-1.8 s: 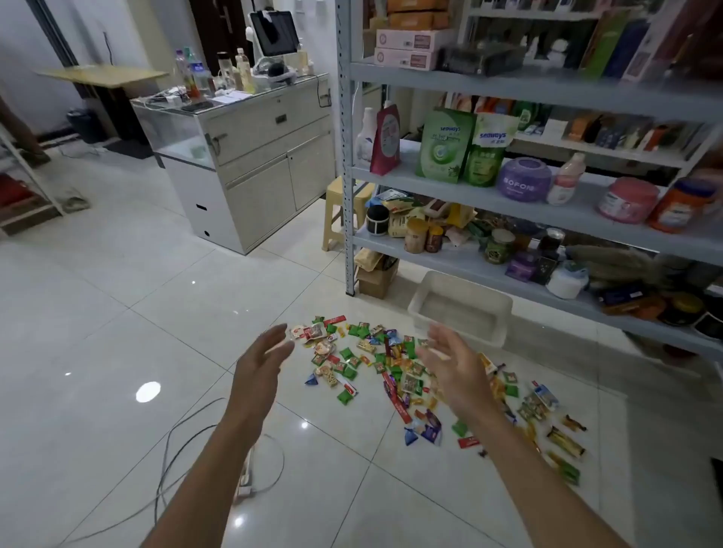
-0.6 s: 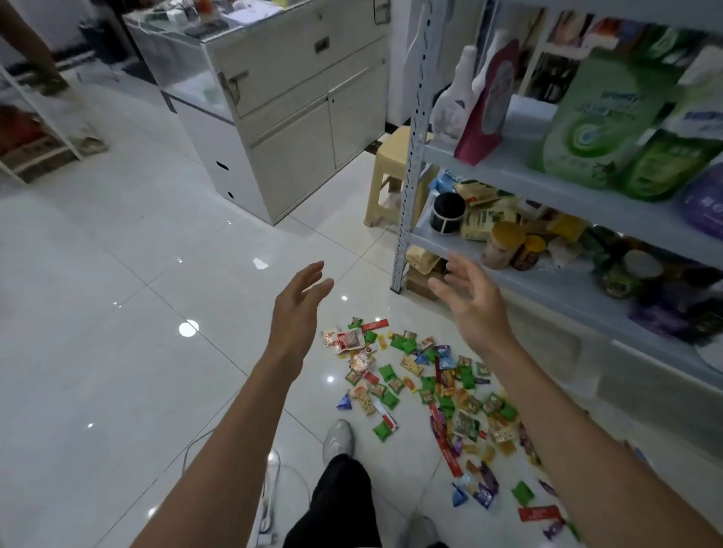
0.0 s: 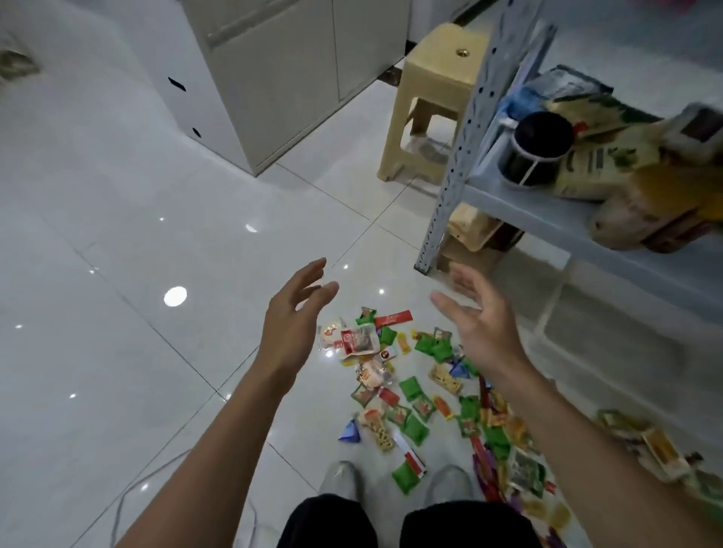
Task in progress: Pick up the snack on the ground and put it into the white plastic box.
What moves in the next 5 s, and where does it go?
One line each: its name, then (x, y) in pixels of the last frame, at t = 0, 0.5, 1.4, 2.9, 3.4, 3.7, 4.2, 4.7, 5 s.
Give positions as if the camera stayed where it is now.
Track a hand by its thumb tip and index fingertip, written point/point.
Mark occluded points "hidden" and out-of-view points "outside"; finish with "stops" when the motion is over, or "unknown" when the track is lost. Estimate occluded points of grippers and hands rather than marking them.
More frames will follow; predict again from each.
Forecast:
white and red snack pouch: (359, 340) (359, 340) (362, 339) (514, 319) (574, 327) (576, 330) (561, 339) stops
small green snack packet: (386, 336) (386, 336) (384, 338) (552, 334) (610, 346) (611, 351) hidden hidden hidden
left hand: (331, 278)/(326, 254) (351, 319)/(348, 305) (365, 352)/(359, 322) (512, 323)/(512, 299) (576, 324)/(576, 299) (572, 321)/(579, 303) (549, 314)/(548, 294) (434, 284)/(429, 267) (348, 309)/(341, 296)
right hand: (433, 290)/(446, 260) (391, 317)/(396, 301) (385, 326)/(385, 310) (546, 329)/(557, 331) (607, 341)/(617, 343) (609, 347)/(620, 349) (581, 334)/(593, 333) (453, 293)/(465, 281) (380, 310)/(390, 295)

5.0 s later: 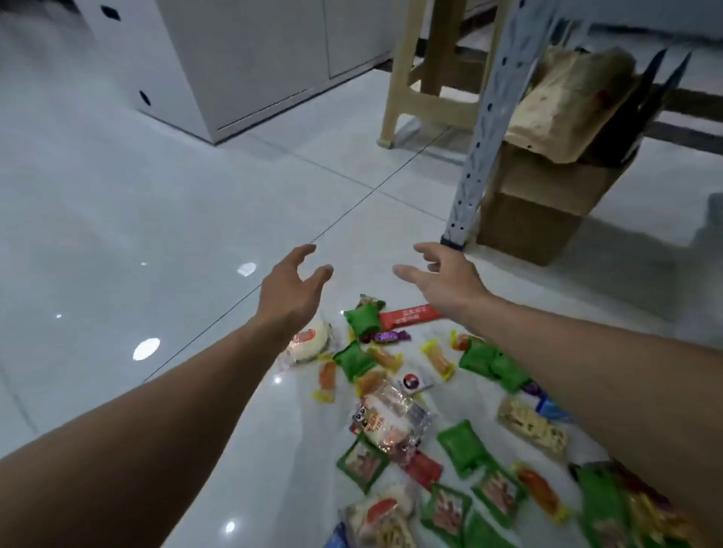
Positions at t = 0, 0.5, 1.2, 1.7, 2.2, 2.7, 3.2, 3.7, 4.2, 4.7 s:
round rice cracker in clear wrapper: (307, 339) (305, 336) (296, 335) (323, 307) (525, 266) outside outside hidden hidden hidden
pair of green snack packets: (365, 316) (365, 316) (352, 315) (399, 284) (627, 258) outside outside outside stops
left hand: (328, 262)/(314, 241) (310, 330)/(294, 296) (314, 346)/(292, 315) (331, 315)/(314, 288) (530, 271)/(510, 243) outside outside outside (553, 227)/(535, 206) (366, 299)/(348, 273)
right hand: (395, 261)/(413, 241) (355, 301)/(367, 279) (343, 328)/(340, 300) (380, 285)/(390, 270) (602, 253)/(626, 242) outside outside outside (611, 254)/(626, 234) (435, 301)/(453, 274)

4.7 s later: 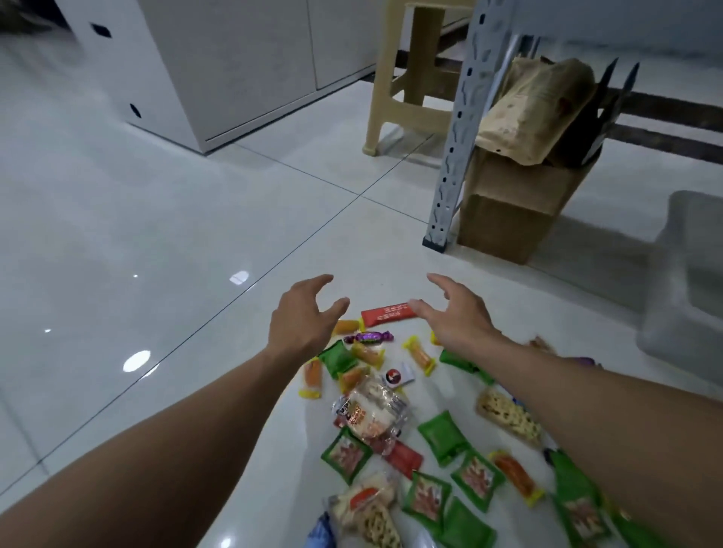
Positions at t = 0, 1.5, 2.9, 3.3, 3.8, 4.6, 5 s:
green packet with an orange candy: (338, 358) (335, 350) (419, 269) (574, 231) outside hidden hidden
purple and yellow wrapped candies: (369, 345) (362, 342) (479, 258) (650, 232) outside outside hidden
left hand: (346, 295)/(330, 272) (346, 354)/(325, 334) (427, 286)/(417, 265) (576, 254)/(567, 224) outside outside (722, 252)/(704, 223)
right hand: (411, 296)/(428, 271) (362, 351)/(363, 322) (460, 266)/(475, 243) (626, 232)/(651, 219) outside outside outside

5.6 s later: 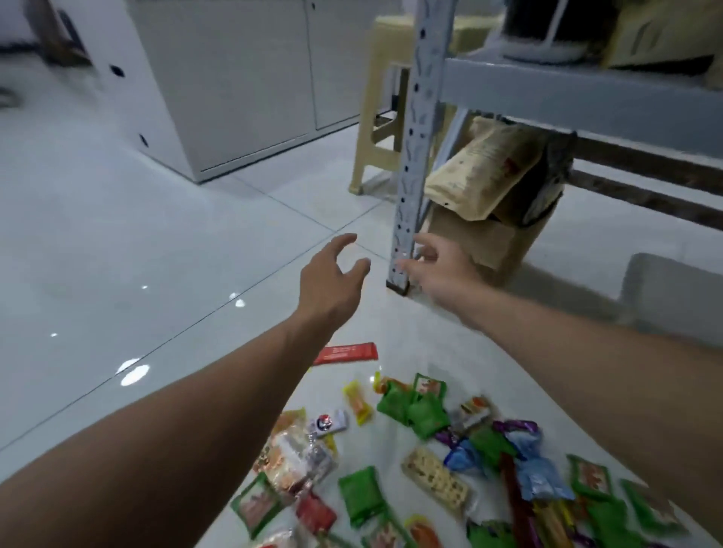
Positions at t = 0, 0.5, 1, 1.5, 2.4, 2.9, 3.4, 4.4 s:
yellow-wrapped orange candy: (289, 420) (289, 420) (289, 420) (291, 414) (295, 384) (341, 353) (516, 283) hidden
yellow-wrapped orange candy: (357, 402) (357, 402) (357, 402) (356, 401) (360, 387) (380, 350) (571, 289) outside
left hand: (366, 252)/(355, 228) (242, 349)/(234, 325) (276, 422)/(272, 382) (281, 421)/(287, 387) (295, 391)/(295, 384) (343, 360)/(340, 357) (524, 286)/(522, 271) (676, 350)/(669, 326)
right hand: (393, 254)/(410, 233) (289, 350)/(306, 325) (310, 367)/(319, 344) (345, 402)/(347, 367) (351, 390)/(361, 355) (367, 352)/(390, 323) (551, 286)/(581, 272) outside

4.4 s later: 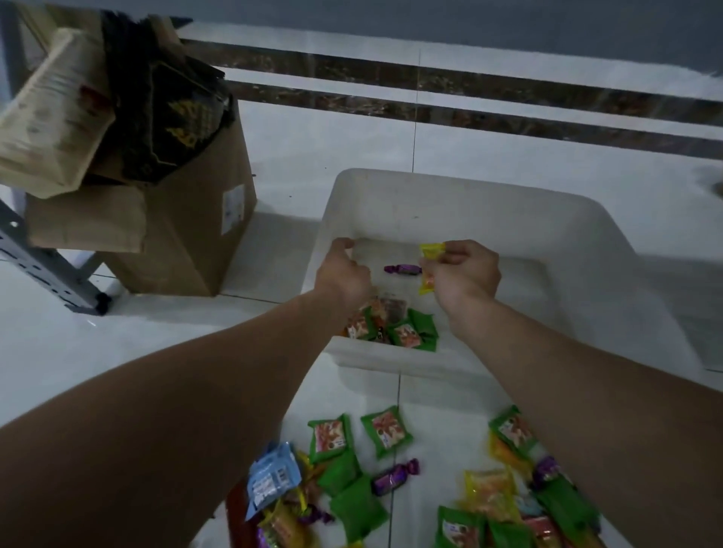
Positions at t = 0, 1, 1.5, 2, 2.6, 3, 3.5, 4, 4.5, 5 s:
yellow-wrapped orange candy: outside outside outside outside outside outside outside outside (80, 348) (316, 279)
long red sachet: outside outside outside outside outside outside outside outside (212, 313) (404, 286)
left hand: (363, 271)/(358, 246) outside outside outside outside outside outside outside (102, 341)/(91, 333) (328, 281)/(321, 276)
right hand: (421, 254)/(438, 244) (104, 245)/(137, 221) outside outside outside outside outside outside (184, 323)/(191, 314) (389, 285)/(405, 271)

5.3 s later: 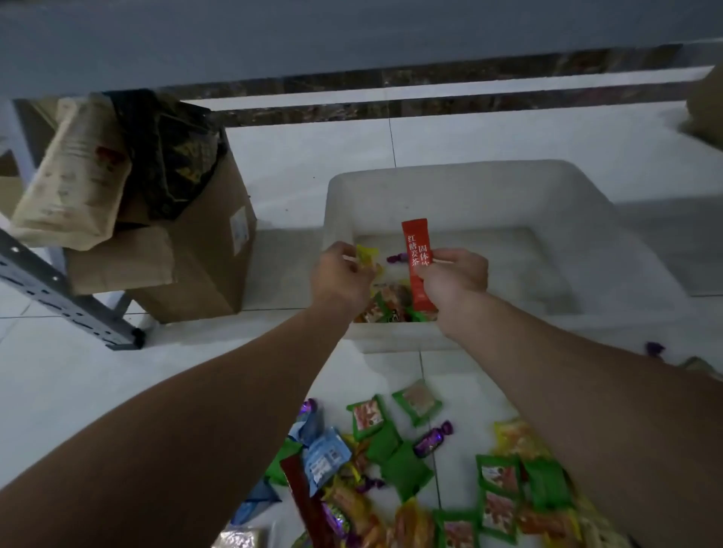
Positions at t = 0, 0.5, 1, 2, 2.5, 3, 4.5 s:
long red sachet: (420, 264) (409, 285) (396, 293) stops
orange candy with yellow ends: (163, 473) (163, 473) (163, 473) (163, 473) (163, 473) (163, 473) (138, 456)
small green snack packet: (163, 497) (163, 497) (163, 497) (163, 497) (152, 503) (145, 515) (160, 418)
left hand: (374, 264)/(364, 254) (345, 254)/(340, 238) (162, 303)/(151, 276) (56, 515)/(43, 479) (48, 547)/(34, 501) (80, 540)/(65, 490) (113, 471)/(110, 461)
right hand: (411, 256)/(425, 254) (411, 261)/(423, 249) (235, 286)/(266, 252) (137, 496)/(126, 447) (146, 509)/(130, 466) (138, 519)/(144, 488) (155, 413)/(161, 402)

